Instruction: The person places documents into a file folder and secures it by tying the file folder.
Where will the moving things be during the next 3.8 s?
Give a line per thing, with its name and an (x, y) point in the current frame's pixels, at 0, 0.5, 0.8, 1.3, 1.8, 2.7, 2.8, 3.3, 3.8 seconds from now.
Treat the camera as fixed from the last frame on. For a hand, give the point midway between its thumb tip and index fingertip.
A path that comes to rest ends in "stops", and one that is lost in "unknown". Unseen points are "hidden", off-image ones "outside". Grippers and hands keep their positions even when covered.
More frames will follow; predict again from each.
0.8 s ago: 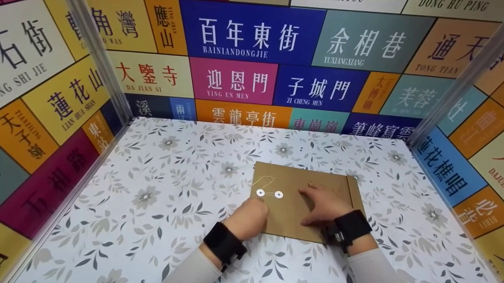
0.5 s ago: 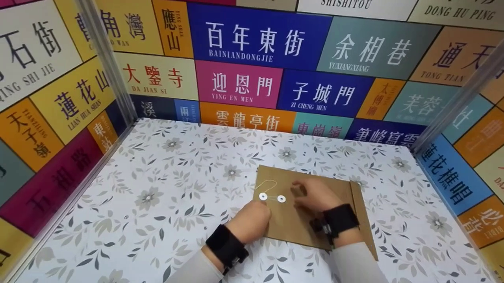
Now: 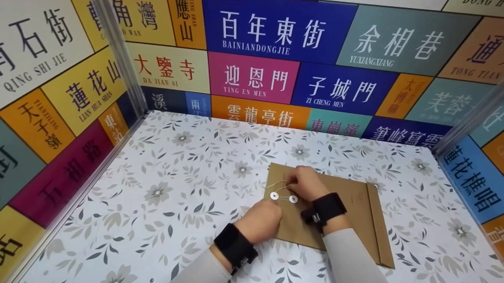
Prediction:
brown string-tie file folder: (324, 210) (325, 210) (328, 214) (329, 215) (328, 214) (329, 220) (329, 221) (328, 217) (322, 216)
left hand: (278, 216) (279, 218) (279, 217) (279, 217) (279, 218) (279, 217) (278, 217) (276, 224) (269, 223)
right hand: (293, 183) (298, 187) (302, 192) (313, 200) (320, 202) (308, 214) (305, 214) (309, 207) (322, 216)

